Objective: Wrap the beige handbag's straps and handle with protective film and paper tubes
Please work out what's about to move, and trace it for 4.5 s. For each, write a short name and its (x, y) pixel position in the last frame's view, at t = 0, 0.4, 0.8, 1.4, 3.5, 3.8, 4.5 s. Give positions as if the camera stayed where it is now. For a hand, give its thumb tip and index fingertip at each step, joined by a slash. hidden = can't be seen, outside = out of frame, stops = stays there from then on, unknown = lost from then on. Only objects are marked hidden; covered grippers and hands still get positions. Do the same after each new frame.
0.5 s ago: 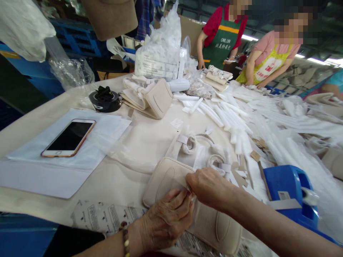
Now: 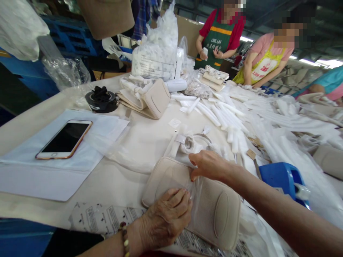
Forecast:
beige handbag with rolled straps: (192, 194) (192, 194) (194, 189) (191, 186) (190, 172) (188, 177) (191, 182)
translucent protective film strip: (195, 189) (197, 176) (198, 190) (195, 189) (196, 176) (196, 176) hidden
left hand: (187, 220)/(193, 206) (190, 220)/(193, 209) (167, 169)/(166, 157) (175, 152)/(173, 154) (183, 145)/(179, 149) (182, 146)/(178, 147) (219, 164)/(216, 155)
right hand: (193, 175)/(194, 164) (199, 212)/(185, 193) (235, 207)/(233, 192) (222, 171)/(223, 178) (180, 126)/(184, 125) (178, 122)/(185, 127) (219, 148)/(221, 156)

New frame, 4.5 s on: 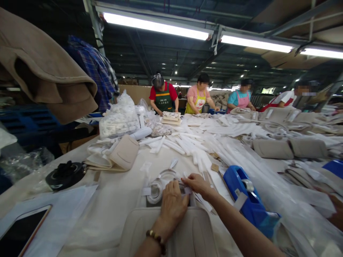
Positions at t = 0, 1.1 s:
left hand: (184, 193)/(180, 185) (176, 204)/(173, 187)
right hand: (182, 178)/(187, 183) (211, 217)/(206, 209)

